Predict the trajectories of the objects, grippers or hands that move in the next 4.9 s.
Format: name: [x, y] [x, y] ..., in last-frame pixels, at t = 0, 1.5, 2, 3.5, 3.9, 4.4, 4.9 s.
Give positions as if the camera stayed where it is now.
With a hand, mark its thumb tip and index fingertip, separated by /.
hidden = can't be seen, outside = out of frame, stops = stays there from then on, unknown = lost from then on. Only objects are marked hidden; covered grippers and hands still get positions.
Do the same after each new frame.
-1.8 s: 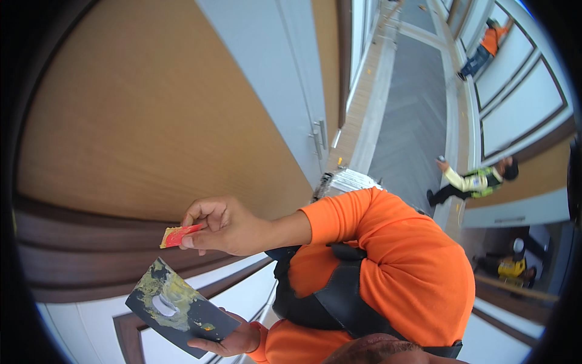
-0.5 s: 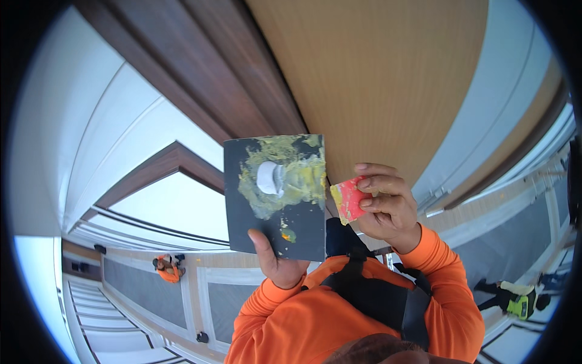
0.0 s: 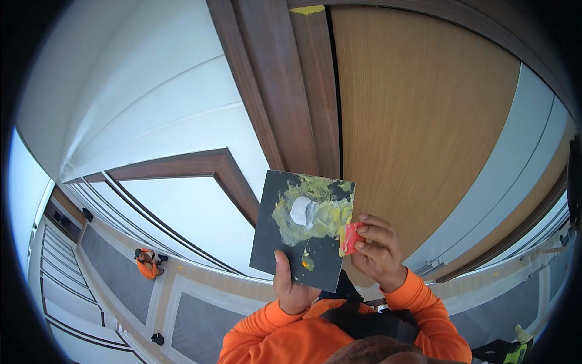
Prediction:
dark mixing board with putty: [303, 229] [308, 232] [308, 233] [302, 239] [299, 232] [294, 243] [293, 246]
small red plastic scraper: [352, 238] [387, 213] [370, 232] [366, 219] [429, 101] [424, 5] [403, 1]
left hand: [273, 252]/[311, 230] [283, 257]/[316, 232] [278, 255]/[316, 237] [298, 278]/[316, 248] [291, 268]/[313, 244] [288, 273]/[303, 250] [283, 275]/[299, 252]
right hand: [351, 239]/[360, 244] [390, 219]/[392, 205] [380, 234]/[377, 231] [373, 220]/[368, 213] [425, 114]/[431, 96] [427, 6]/[428, 3] outside

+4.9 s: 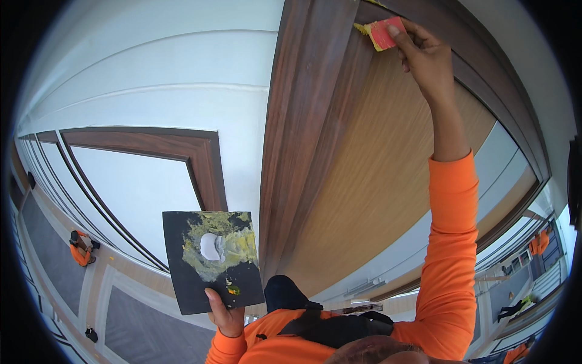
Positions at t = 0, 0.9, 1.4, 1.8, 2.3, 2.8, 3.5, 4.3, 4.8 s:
small red plastic scraper: [386, 34] [378, 30] [405, 44] [390, 42] [377, 36] [373, 35] [375, 34] [384, 37] [378, 34]
right hand: [388, 30]/[393, 26] [380, 24]/[388, 20] [409, 39]/[417, 33] [397, 37]/[403, 30] [381, 33]/[390, 32] [379, 31]/[386, 28] [378, 30]/[384, 26] [388, 32]/[395, 30] [382, 29]/[388, 26]

